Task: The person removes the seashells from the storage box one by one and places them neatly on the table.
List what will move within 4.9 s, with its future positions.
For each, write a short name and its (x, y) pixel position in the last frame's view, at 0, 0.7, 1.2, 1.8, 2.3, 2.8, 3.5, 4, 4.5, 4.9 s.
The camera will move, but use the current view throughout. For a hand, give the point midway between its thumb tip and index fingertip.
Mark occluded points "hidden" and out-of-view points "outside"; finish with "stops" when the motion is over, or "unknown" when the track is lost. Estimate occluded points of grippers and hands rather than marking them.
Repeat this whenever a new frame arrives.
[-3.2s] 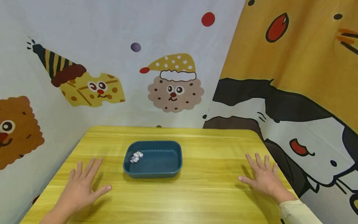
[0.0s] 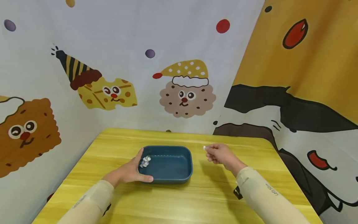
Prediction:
small white seashell: (205, 147) (199, 167) stops
right hand: (203, 150) (200, 169) (202, 170) (197, 169) (197, 170) (198, 159) (147, 153) (144, 163) stops

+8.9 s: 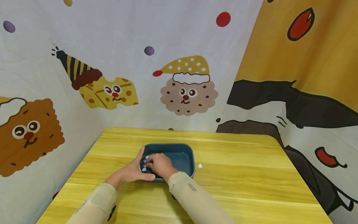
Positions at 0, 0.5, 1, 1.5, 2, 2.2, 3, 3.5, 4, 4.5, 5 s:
small white seashell: hidden hidden hidden hidden (149, 166) (149, 167) (203, 152) (207, 163) (207, 165) (205, 166) (203, 166)
right hand: (146, 166) (146, 166) (146, 166) (147, 166) (147, 167) (148, 167) (203, 153) (208, 164) (207, 165) (205, 167) (204, 168)

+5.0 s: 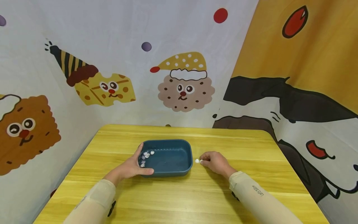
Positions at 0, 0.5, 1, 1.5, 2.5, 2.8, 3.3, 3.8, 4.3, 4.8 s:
right hand: (201, 162) (203, 159) (203, 161) (198, 149) (156, 153) (153, 157) (154, 159) (157, 161) (156, 159) (157, 158)

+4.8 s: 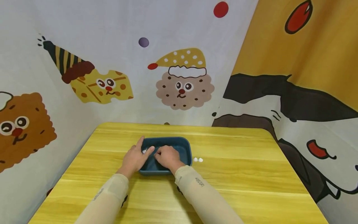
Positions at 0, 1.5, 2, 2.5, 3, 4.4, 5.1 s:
small white seashell: hidden (157, 152) (156, 149) (195, 134) (215, 159) (204, 160) (204, 160)
left hand: (148, 142) (150, 143) (151, 142) (149, 144) (143, 156) stops
right hand: (155, 157) (157, 154) (157, 150) (195, 136) (217, 160) (207, 162) (182, 138)

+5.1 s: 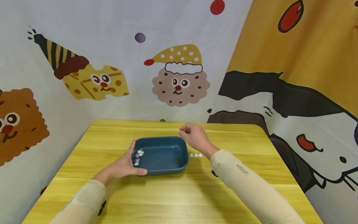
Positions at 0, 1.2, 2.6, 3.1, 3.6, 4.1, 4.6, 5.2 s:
right hand: (179, 134) (139, 158) (139, 159) (141, 157) stops

